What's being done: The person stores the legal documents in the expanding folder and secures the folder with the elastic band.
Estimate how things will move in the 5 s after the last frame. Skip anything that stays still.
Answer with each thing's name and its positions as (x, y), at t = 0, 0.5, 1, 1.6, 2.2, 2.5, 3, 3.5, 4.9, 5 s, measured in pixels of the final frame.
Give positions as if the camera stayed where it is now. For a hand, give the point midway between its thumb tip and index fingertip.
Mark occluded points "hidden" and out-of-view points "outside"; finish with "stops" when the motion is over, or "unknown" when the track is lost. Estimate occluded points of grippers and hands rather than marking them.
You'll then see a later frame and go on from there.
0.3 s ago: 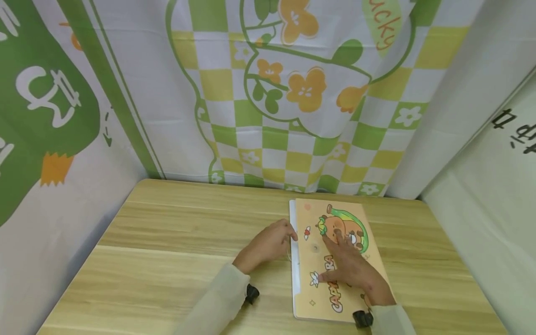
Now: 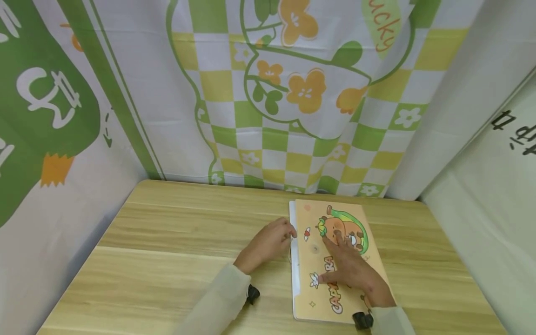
left hand: (296, 236) (300, 241) (306, 242) (306, 247) (311, 246) (312, 246) (314, 248) (317, 250) stops

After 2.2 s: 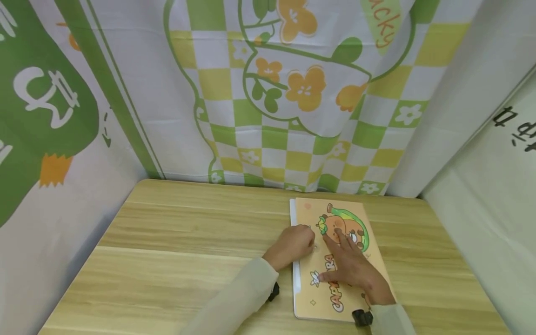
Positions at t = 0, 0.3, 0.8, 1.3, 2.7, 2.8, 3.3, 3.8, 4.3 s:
left hand: (311, 245) (312, 245) (314, 247) (317, 248) stops

